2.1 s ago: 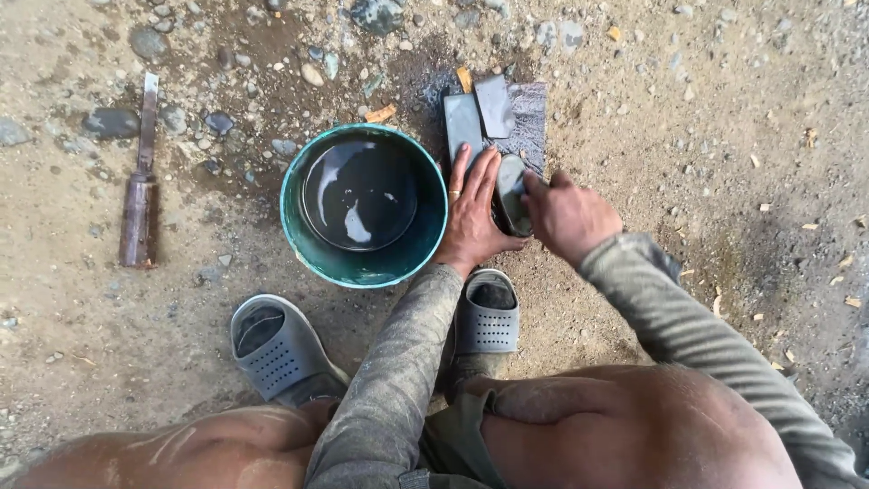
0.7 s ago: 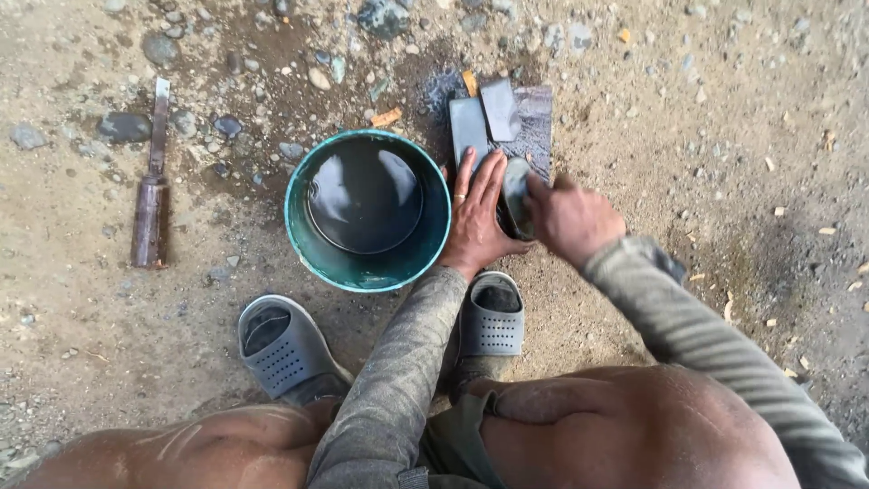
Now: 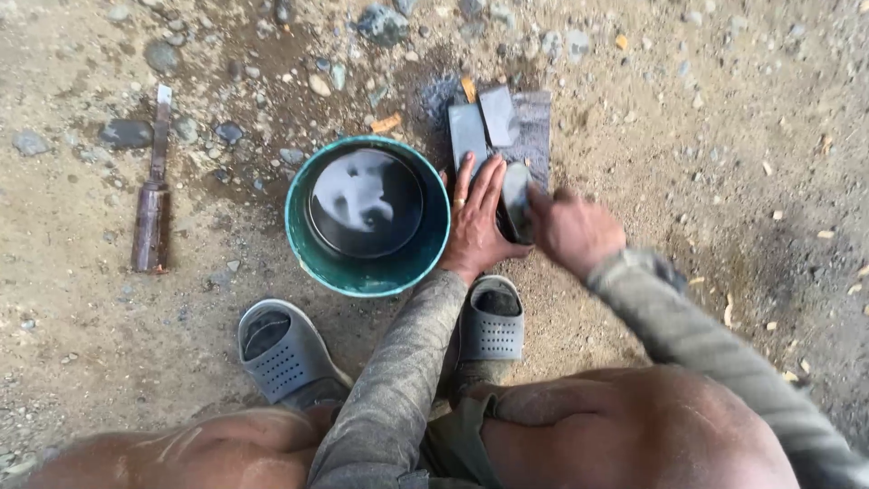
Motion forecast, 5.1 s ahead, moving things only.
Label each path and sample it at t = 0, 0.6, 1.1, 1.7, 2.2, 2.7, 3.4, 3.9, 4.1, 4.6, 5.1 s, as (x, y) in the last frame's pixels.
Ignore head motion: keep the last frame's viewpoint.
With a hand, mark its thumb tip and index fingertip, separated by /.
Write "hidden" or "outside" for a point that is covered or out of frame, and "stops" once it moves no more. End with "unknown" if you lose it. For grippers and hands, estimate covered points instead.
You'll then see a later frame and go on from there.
wide chisel with black wrapped handle: (603, 240) (605, 269) (600, 245) (604, 267) (602, 242) (601, 227) (597, 229) (602, 267) (600, 231) (601, 271) (602, 234)
right hand: (528, 219)/(529, 194) (525, 227)/(527, 200) (527, 222)/(528, 199) (523, 225)/(527, 199) (524, 223)/(527, 203) (526, 203)/(527, 174) (525, 203)/(528, 180) (528, 222)/(529, 198) (528, 210)/(532, 188) (528, 229)/(527, 207) (523, 218)/(527, 196)

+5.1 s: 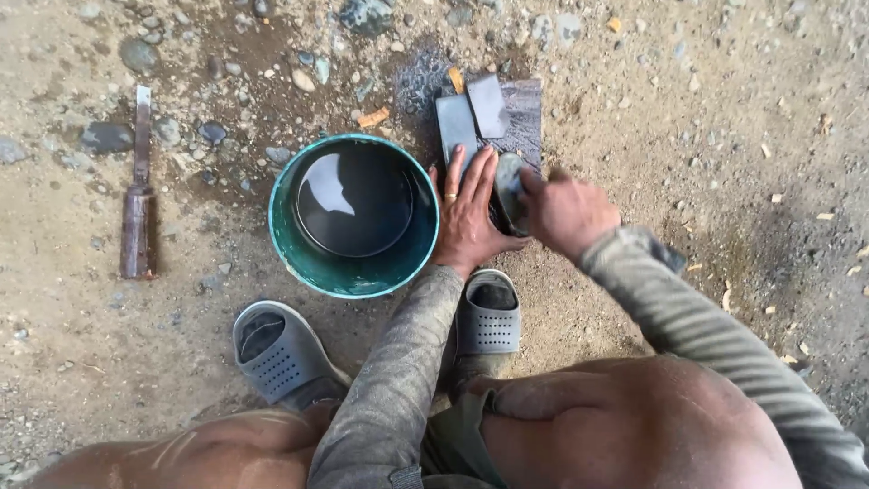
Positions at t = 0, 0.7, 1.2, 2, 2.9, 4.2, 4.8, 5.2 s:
wide chisel with black wrapped handle: (599, 223) (600, 233) (599, 236) (589, 255) (584, 250) (577, 225) (572, 206) (568, 187)
right hand: (518, 208)/(522, 186) (521, 213)/(526, 201) (521, 201)/(524, 179) (511, 219)/(512, 194) (542, 185)/(538, 150) (527, 205)/(530, 165) (514, 203)/(522, 191) (509, 179)/(516, 171)

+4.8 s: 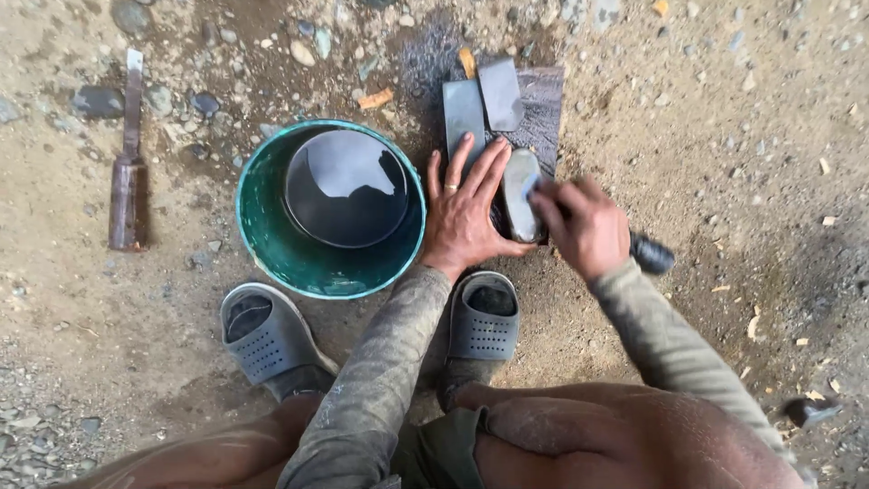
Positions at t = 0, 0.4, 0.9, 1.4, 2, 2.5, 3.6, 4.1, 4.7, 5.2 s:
wide chisel with black wrapped handle: (599, 225) (597, 204) (591, 233) (601, 267) (599, 218) (599, 260) (580, 269) (623, 232) outside (195, 123)
left hand: (532, 253)/(505, 147) (532, 252)/(502, 146) (529, 255)/(503, 152) (529, 259)/(499, 156) (529, 255)/(500, 151) (528, 254)/(498, 152) (540, 255)/(520, 149) (624, 276)/(613, 225) outside (205, 145)/(169, 118)
right hand: (535, 214)/(545, 202) (532, 188)/(541, 179) (529, 197)/(539, 188) (529, 227)/(543, 225) (525, 192)/(541, 194) (522, 219)/(541, 217) (593, 212)/(591, 183) (689, 181)/(715, 141) (527, 263)/(553, 236) (463, 294)/(480, 262)

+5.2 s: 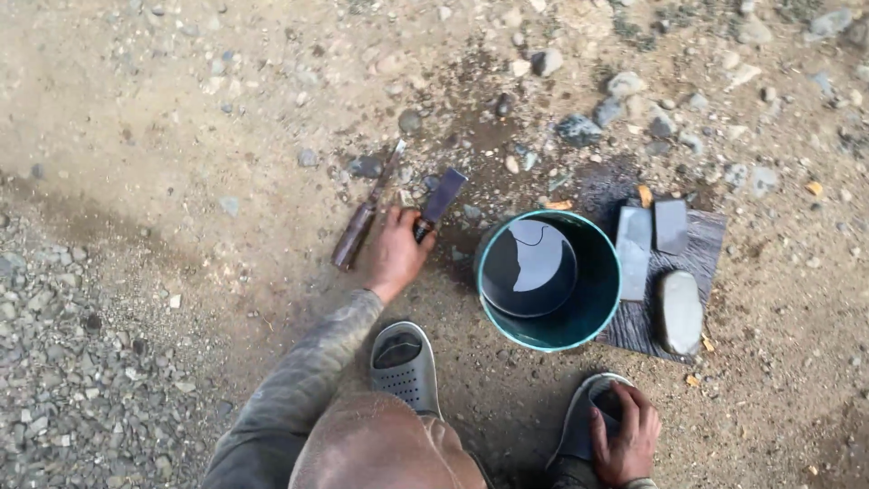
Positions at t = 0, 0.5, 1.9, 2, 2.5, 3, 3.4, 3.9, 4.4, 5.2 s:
wide chisel with black wrapped handle: (426, 221) (434, 232) (450, 239) (444, 240) (348, 205) (380, 197) stops
narrow chisel with brown handle: (369, 205) (381, 202) (749, 300) (750, 314) (864, 356) (790, 301) (724, 364) (750, 327) (683, 333) (737, 421)
oval gray sharpening stone: (680, 311) (680, 311) (680, 311) (680, 311) (680, 311) (680, 311) (680, 311) (724, 290) (739, 312) (739, 312)
long rectangular gray whetstone: (633, 253) (633, 253) (633, 253) (633, 253) (633, 253) (633, 253) (633, 253) (621, 292) (646, 297) (646, 297)
left hand: (433, 236)/(416, 215) (384, 217)/(359, 199) (456, 255)/(429, 229) (450, 252)/(428, 233) (377, 208)/(333, 192) (612, 281)/(628, 209) (567, 280)/(612, 196) (609, 275)/(623, 237) (570, 315)/(557, 326) (752, 285)/(726, 275)
right hand: (593, 411)/(616, 384) (604, 406)/(626, 380) (623, 271)/(615, 259) (665, 288)/(645, 257) (784, 268)/(781, 263) (717, 233)/(711, 233) (633, 338)/(688, 292) (683, 275)/(729, 266) (673, 262)/(654, 275) (694, 333)/(696, 297)

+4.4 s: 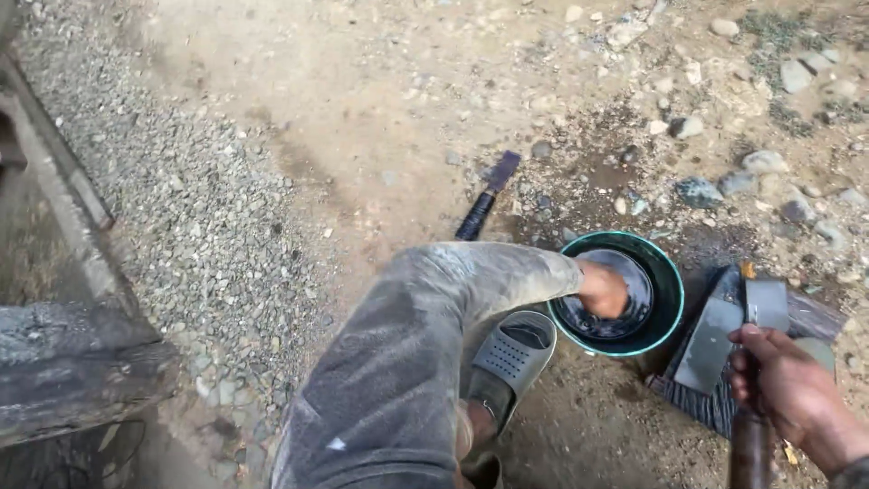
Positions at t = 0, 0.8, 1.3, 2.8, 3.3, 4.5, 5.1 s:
narrow chisel with brown handle: (752, 405) outside (710, 470) (745, 488) outside outside outside
long rectangular gray whetstone: (710, 345) (710, 345) (708, 387) (719, 369) (716, 361) stops
left hand: (634, 354)/(618, 361) (822, 338)/(799, 330) (681, 360)/(709, 343) (690, 375)/(709, 348) (687, 377)/(702, 346) stops
right hand: (754, 329)/(732, 342) (762, 399)/(772, 368) (728, 410)/(741, 393) (716, 419)/(722, 395) (710, 442)/(708, 403) (712, 468)/(705, 417) (720, 455)/(714, 406)

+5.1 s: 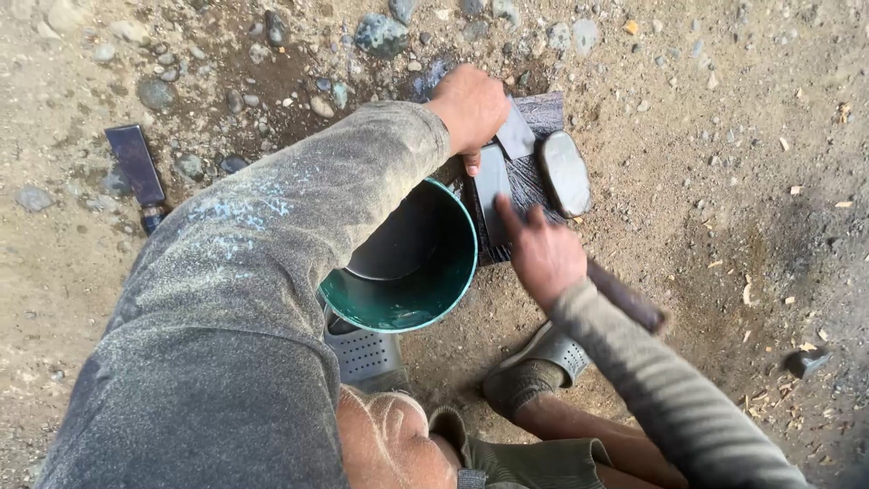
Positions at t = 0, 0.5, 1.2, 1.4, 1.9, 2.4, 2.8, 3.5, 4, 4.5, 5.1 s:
narrow chisel with brown handle: (580, 268) (581, 276) (575, 287) (571, 245) (577, 279) (574, 251) (571, 240) (569, 244) (570, 261) (575, 268) (564, 257)
left hand: (467, 183)/(463, 123) (468, 178)/(461, 119) (468, 167)/(457, 116) (469, 162)/(462, 116) (467, 164)/(457, 112) (465, 178)/(456, 114) (463, 175)/(458, 112) (465, 178)/(463, 112) (465, 161)/(464, 106) (466, 152)/(462, 103) (473, 119)/(472, 96)
right hand: (525, 240)/(501, 194) (523, 247)/(496, 203) (517, 252)/(492, 210) (509, 219)/(491, 178) (520, 245)/(495, 202) (514, 223)/(492, 179) (512, 215)/(492, 175) (511, 215)/(492, 173) (513, 232)/(494, 188) (521, 236)/(497, 190) (514, 225)/(494, 177)

